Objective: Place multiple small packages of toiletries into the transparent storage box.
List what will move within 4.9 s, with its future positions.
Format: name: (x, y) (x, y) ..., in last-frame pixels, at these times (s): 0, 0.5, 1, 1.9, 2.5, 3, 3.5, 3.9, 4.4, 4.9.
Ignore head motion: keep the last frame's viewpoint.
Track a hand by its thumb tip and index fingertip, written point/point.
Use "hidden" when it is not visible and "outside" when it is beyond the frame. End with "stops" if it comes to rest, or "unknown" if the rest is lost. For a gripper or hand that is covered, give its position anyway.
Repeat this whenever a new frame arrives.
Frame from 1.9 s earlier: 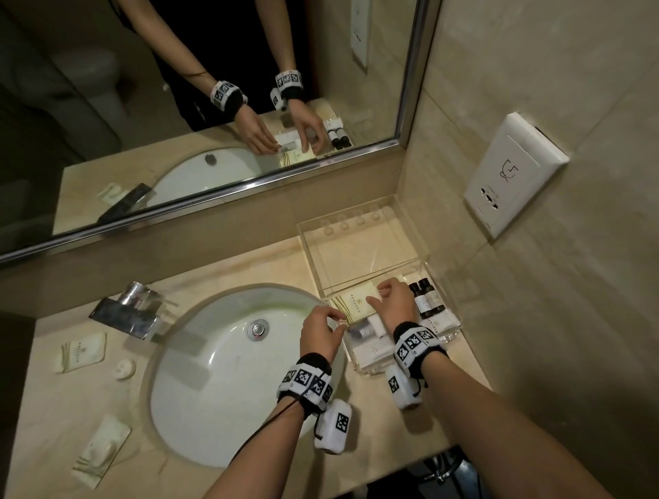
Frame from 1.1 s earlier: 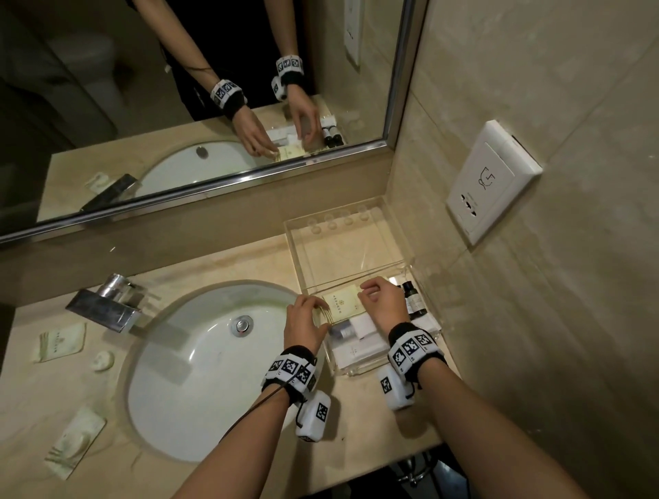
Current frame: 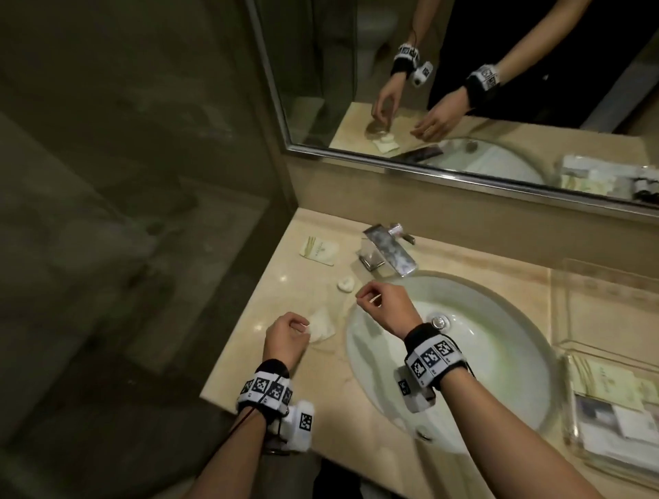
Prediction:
cream striped toiletry packet: (314, 327) (302, 335) (287, 317) (288, 288) (463, 351) (550, 395) (539, 390) (559, 399) outside (624, 438)
cream striped toiletry packet: (319, 250) (319, 250) (319, 250) (318, 239) (549, 322) (644, 432) (609, 435) (621, 440) (646, 451) hidden
small round white container: (315, 330) (311, 324) (314, 294) stops
left hand: (305, 338)/(309, 329) (303, 336)/(297, 318) (282, 320)/(274, 313) (280, 288)/(279, 287) (464, 349)/(459, 343) (557, 395)/(544, 386) (542, 387)/(533, 379) (564, 396)/(556, 388) (613, 408)/(604, 391) (623, 453)/(634, 432)
right hand: (360, 301)/(359, 299) (308, 339)/(308, 320) (309, 295)/(315, 282) (318, 244)/(325, 240) (561, 333)/(564, 327) outside (630, 440)/(657, 445) (649, 437)/outside outside (649, 450)/outside

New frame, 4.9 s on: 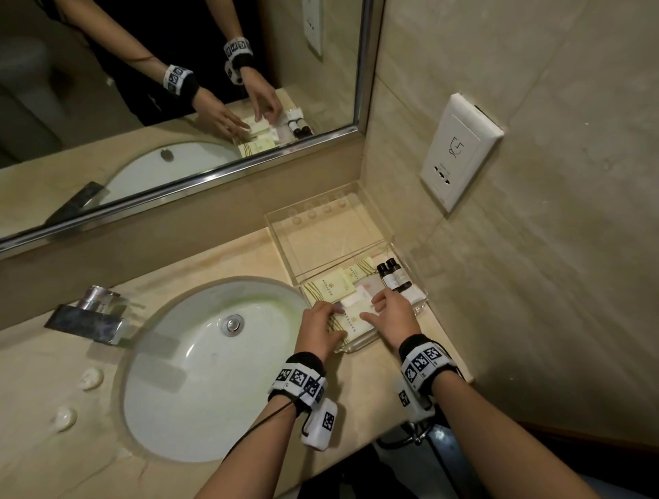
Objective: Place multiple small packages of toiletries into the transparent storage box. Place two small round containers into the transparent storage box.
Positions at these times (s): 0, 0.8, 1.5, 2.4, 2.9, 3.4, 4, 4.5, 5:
small round white container: (91, 379) (91, 379) (91, 379) (91, 379) (87, 380) (108, 380) (231, 325) (344, 277) (377, 263)
small round white container: (64, 419) (64, 419) (64, 419) (64, 419) (64, 419) (74, 413) (191, 347) (301, 294) (349, 273)
left hand: (347, 334)/(345, 314) (346, 338)/(347, 316) (340, 338)/(339, 316) (95, 466)/(88, 461) (56, 446)/(34, 428) (73, 427)/(65, 406) (194, 357)/(190, 338) (314, 304)/(307, 286) (359, 282)/(351, 264)
right hand: (360, 317)/(373, 305) (367, 327)/(360, 301) (370, 315)/(366, 295) (135, 395)/(128, 387) (86, 401)/(68, 377) (89, 399)/(85, 382) (220, 341)/(213, 322) (340, 287)/(343, 270) (376, 268)/(378, 263)

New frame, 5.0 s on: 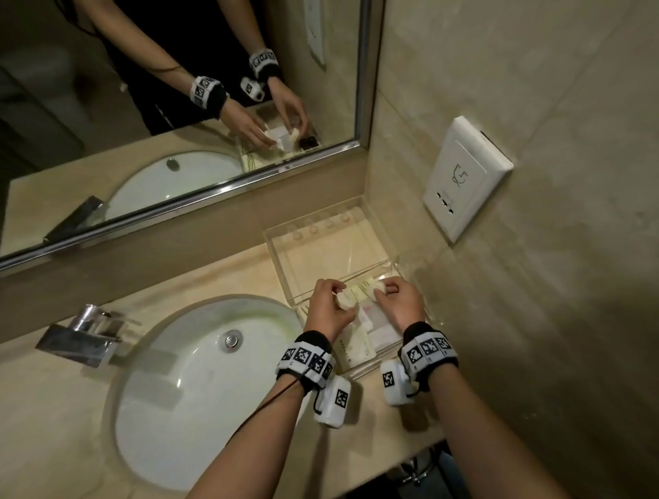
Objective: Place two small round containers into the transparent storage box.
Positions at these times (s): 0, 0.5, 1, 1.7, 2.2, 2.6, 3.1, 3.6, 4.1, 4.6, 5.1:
cream striped toiletry packet: (316, 314) (316, 314) (316, 314) (316, 314) (334, 306) (329, 310) stops
cream striped toiletry packet: (356, 346) (356, 346) (356, 346) (356, 346) (356, 346) (356, 346) (348, 344) (351, 348) (343, 354) (343, 354) (349, 346)
left hand: (356, 311)/(348, 290) (363, 302)/(357, 286) (350, 300)/(356, 285) (357, 299)/(354, 285) (325, 328)/(325, 307) (336, 335)/(331, 318) (345, 369)/(337, 329) (344, 368)/(338, 331) (319, 333)/(314, 313) (326, 331)/(320, 310) (359, 372)/(339, 333)
right hand: (376, 293)/(380, 287) (372, 285)/(377, 280) (366, 296)/(368, 277) (369, 296)/(370, 279) (357, 317)/(361, 307) (370, 325)/(374, 319) (354, 345)/(366, 351) (362, 347)/(372, 354) (341, 313)/(355, 307) (344, 309)/(350, 304) (354, 336)/(364, 328)

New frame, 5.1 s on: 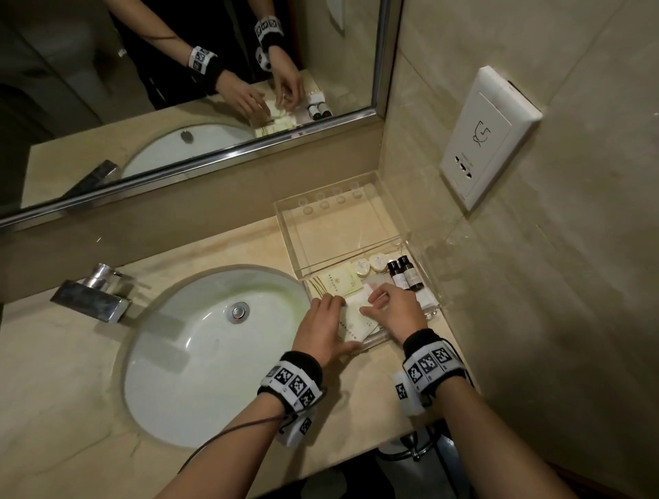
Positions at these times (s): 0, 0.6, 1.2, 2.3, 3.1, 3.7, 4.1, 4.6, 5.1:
cream striped toiletry packet: (355, 319) (358, 322) hidden (335, 323) (335, 323) (362, 321) stops
left hand: (364, 345)/(346, 306) (355, 341)/(351, 306) (395, 288)/(392, 266) (411, 293)/(401, 273) (385, 320)/(380, 300) (364, 334)/(356, 308) stops
right hand: (361, 310)/(372, 302) (369, 314)/(372, 306) (421, 289)/(411, 269) (422, 300)/(419, 273) (416, 310)/(420, 295) (372, 301)/(384, 279) (370, 296)/(378, 289) (368, 296)/(382, 278) (369, 287)/(376, 294)

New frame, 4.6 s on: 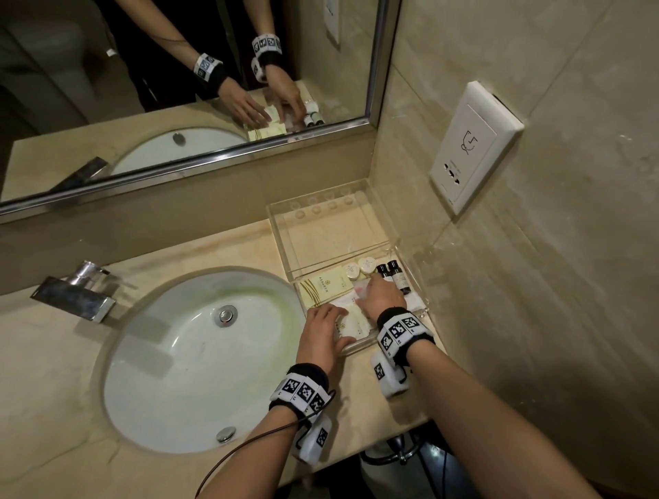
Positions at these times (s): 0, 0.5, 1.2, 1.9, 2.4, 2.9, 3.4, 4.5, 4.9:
left hand: (354, 337)/(345, 310) (356, 337)/(347, 312) (356, 336)/(347, 311) (356, 334)/(346, 307) (348, 337)/(340, 309) (342, 334)/(334, 309) (323, 305)/(323, 289) (313, 339)/(303, 336) (320, 344)/(314, 334)
right hand: (358, 299)/(372, 282) (360, 289)/(366, 297) (361, 293)/(374, 289) (364, 292)/(376, 282) (374, 295)/(375, 283) (365, 303)/(365, 285) (347, 290)/(352, 284) (404, 325)/(416, 325) (397, 325)/(403, 324)

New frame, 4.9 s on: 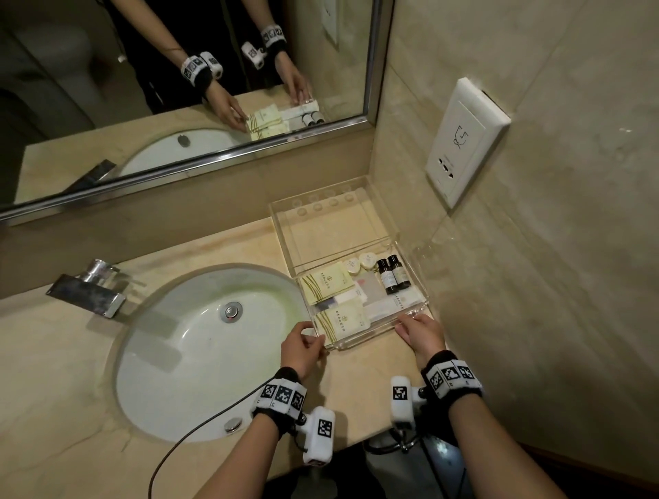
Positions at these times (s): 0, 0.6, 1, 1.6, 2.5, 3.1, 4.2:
transparent storage box drawer: (362, 294) (359, 286) (354, 274) (345, 255) (334, 231) (334, 233) (333, 228)
left hand: (321, 337)/(316, 327) (313, 328)/(310, 316) (311, 314)/(308, 304) (310, 312)/(311, 307) (306, 280)/(304, 277) (309, 275)/(316, 279) (305, 284)/(303, 272)
right hand: (397, 318)/(402, 317) (393, 314)/(399, 310) (386, 298)/(391, 294) (377, 281)/(378, 284) (361, 259)/(362, 260) (331, 261)/(336, 265) (372, 257)/(382, 250)

